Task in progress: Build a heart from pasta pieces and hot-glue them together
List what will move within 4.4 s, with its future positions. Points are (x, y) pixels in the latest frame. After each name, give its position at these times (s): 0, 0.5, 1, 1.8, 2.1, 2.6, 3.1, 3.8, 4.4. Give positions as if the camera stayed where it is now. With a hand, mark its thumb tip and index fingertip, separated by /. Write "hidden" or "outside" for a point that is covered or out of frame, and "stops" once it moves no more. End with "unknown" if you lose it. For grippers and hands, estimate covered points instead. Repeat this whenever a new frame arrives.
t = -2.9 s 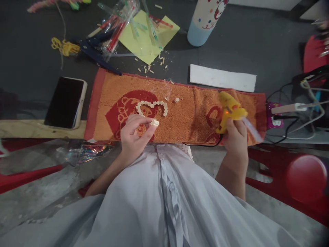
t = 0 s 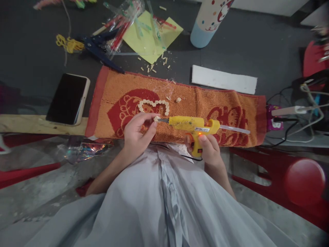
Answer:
yellow hot glue gun: (194, 127) (195, 127) (196, 127) (197, 128) (202, 128) (213, 111) (208, 100) stops
small cluster of pasta pieces: (157, 119) (157, 120) (157, 120) (157, 120) (158, 120) (161, 120) (164, 118) stops
left hand: (156, 122)/(159, 116) (156, 122)/(160, 117) (155, 122)/(160, 117) (155, 123)/(159, 117) (156, 122)/(159, 117) (159, 122)/(160, 119) (163, 120)/(163, 119) stops

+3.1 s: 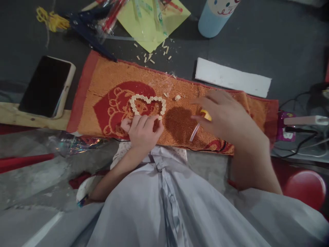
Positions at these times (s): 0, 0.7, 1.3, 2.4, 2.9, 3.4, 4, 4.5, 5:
right hand: (195, 116)/(191, 106) (165, 108)/(160, 110) (163, 108)/(161, 112) stops

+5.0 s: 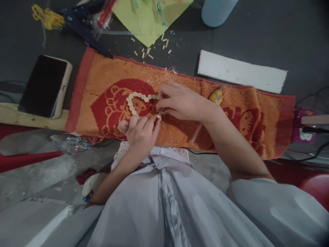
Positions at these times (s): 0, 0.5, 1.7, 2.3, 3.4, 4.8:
left hand: (159, 120)/(156, 117) (159, 120)/(156, 117) (159, 119)/(156, 116) (157, 120)/(155, 115) (118, 94)/(125, 89) (119, 103)/(124, 92)
right hand: (161, 108)/(159, 112) (161, 107)/(160, 112) (161, 108)/(159, 111) (165, 105)/(158, 106) (160, 121)/(164, 107) (160, 121)/(162, 111)

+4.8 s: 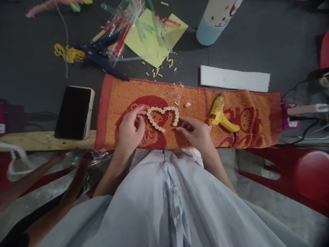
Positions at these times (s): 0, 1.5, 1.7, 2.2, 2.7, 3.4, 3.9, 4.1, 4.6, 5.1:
left hand: (141, 117)/(144, 107) (141, 123)/(146, 114) (141, 124)/(147, 116) (146, 130)/(155, 128) (147, 130)/(155, 127) (146, 130)/(155, 127) (146, 130)/(155, 127) (146, 130)/(155, 127) (147, 130)/(155, 127) (164, 131)/(166, 128)
right hand: (177, 128)/(176, 118) (179, 130)/(176, 122) (180, 130)/(177, 123) (180, 129)/(178, 130) (176, 126)/(177, 128) (177, 126)/(176, 128) (176, 126)/(177, 128) (176, 125)/(177, 127) (176, 127)/(177, 128) (187, 122)/(185, 122)

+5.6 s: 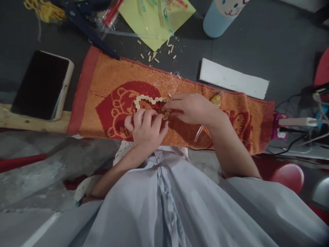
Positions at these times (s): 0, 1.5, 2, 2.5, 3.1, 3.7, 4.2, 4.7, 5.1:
left hand: (163, 122)/(162, 117) (162, 120)/(164, 118) (163, 120)/(163, 117) (163, 120)/(162, 118) (161, 120)/(161, 121) (162, 120)/(162, 121) (162, 121)/(162, 119) (146, 125)/(154, 119) (145, 125)/(153, 120)
right hand: (174, 111)/(163, 111) (170, 111)/(166, 117) (179, 105)/(171, 100) (176, 113)/(166, 111) (169, 110)/(167, 113) (168, 111)/(167, 114) (175, 108)/(166, 107) (183, 114)/(178, 102) (174, 126)/(170, 124)

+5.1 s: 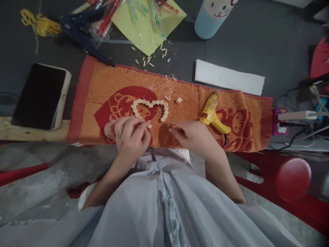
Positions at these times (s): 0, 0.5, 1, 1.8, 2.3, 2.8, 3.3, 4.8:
left hand: (144, 129)/(151, 123) (160, 123)/(159, 123) (160, 122)/(159, 123) (157, 125)/(157, 122) (127, 127)/(131, 122) (123, 126)/(129, 123) (133, 131)/(139, 128) (133, 130)/(141, 123)
right hand: (173, 128)/(169, 126) (169, 115)/(163, 115) (169, 114)/(166, 115) (171, 112)/(164, 113) (162, 124)/(172, 117) (163, 122)/(167, 122) (162, 125)/(166, 126) (165, 129)/(160, 126)

